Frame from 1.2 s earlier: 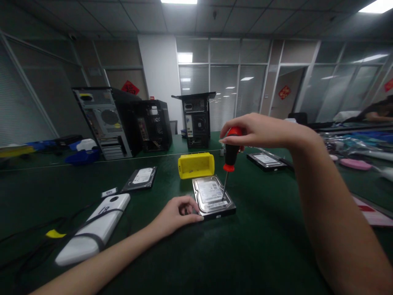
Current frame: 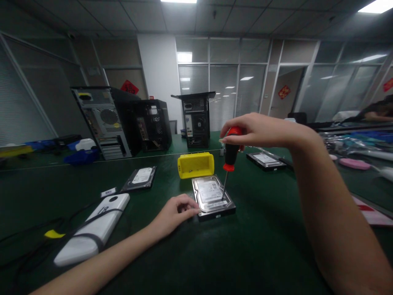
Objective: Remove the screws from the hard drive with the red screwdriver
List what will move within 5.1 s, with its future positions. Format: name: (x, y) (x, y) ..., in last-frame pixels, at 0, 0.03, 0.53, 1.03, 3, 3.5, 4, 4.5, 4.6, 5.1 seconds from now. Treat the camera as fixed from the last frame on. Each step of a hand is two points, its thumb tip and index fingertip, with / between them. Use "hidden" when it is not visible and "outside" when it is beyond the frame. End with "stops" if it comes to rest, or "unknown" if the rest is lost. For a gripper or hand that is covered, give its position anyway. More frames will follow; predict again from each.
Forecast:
red and black screwdriver: (230, 160) (230, 160) (231, 159) (231, 159) hidden hidden (211, 219) (211, 167) stops

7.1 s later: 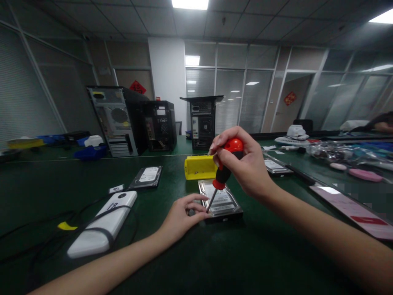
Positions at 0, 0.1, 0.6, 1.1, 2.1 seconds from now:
red and black screwdriver: (222, 175) (222, 175) (222, 176) (222, 176) (206, 176)
right hand: (218, 152)/(220, 147) (219, 152)/(220, 147) (217, 154)/(218, 147) (216, 154)/(217, 147) (192, 153)/(188, 147)

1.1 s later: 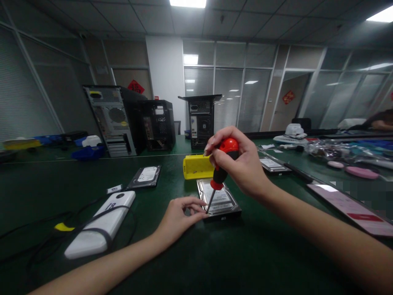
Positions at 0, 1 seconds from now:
red and black screwdriver: (219, 175) (203, 175)
right hand: (214, 153)/(214, 146) (189, 153)/(185, 147)

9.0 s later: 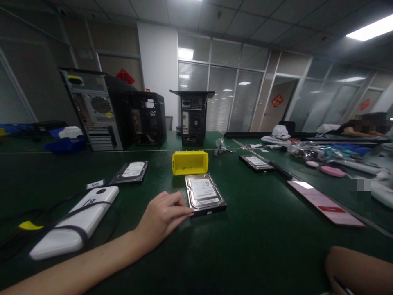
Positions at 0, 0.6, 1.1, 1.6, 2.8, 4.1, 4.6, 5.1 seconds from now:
red and black screwdriver: hidden hidden (221, 158) (200, 166) (200, 167) (199, 165) stops
left hand: (186, 213)/(193, 211) (188, 213)/(193, 212) (189, 213)/(192, 210) (192, 213)/(190, 209) stops

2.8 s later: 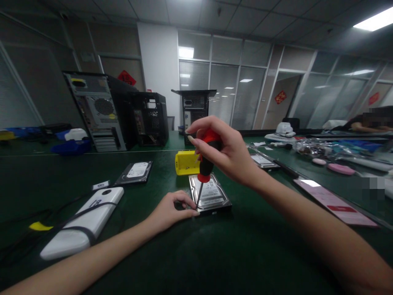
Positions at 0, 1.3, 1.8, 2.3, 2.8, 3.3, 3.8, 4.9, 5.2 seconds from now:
left hand: (198, 215)/(196, 209) (198, 213)/(196, 211) (198, 214)/(196, 211) (198, 215)/(195, 210) (200, 213)/(195, 192) (199, 213)/(192, 188) stops
right hand: (196, 143)/(189, 134) (202, 139)/(191, 121) (195, 143)/(187, 131) (192, 143)/(195, 134) (196, 137)/(192, 134) (200, 133)/(190, 132) (194, 137)/(190, 136) (199, 136)/(190, 135) (201, 133)/(189, 135)

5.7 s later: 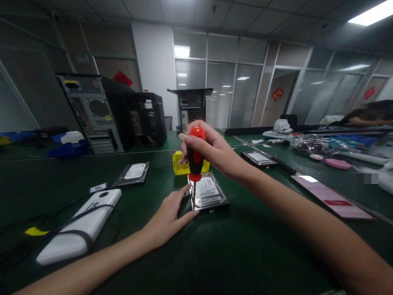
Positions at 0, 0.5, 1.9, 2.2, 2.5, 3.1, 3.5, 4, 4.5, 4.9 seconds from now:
left hand: (196, 211)/(192, 186) (197, 210)/(193, 205) (196, 210)/(195, 209) (196, 210)/(195, 209) (196, 211)/(194, 209) (196, 212)/(194, 210) (195, 212)/(195, 209) (196, 212)/(194, 210) (196, 211)/(196, 209) (195, 208)/(193, 206)
right hand: (185, 140)/(186, 138) (185, 140)/(189, 132) (183, 145)/(189, 129) (184, 143)/(184, 130) (185, 140)/(178, 127) (184, 142)/(177, 127) (183, 142)/(177, 126) (184, 141)/(178, 126) (184, 143)/(176, 128) (185, 141)/(179, 124)

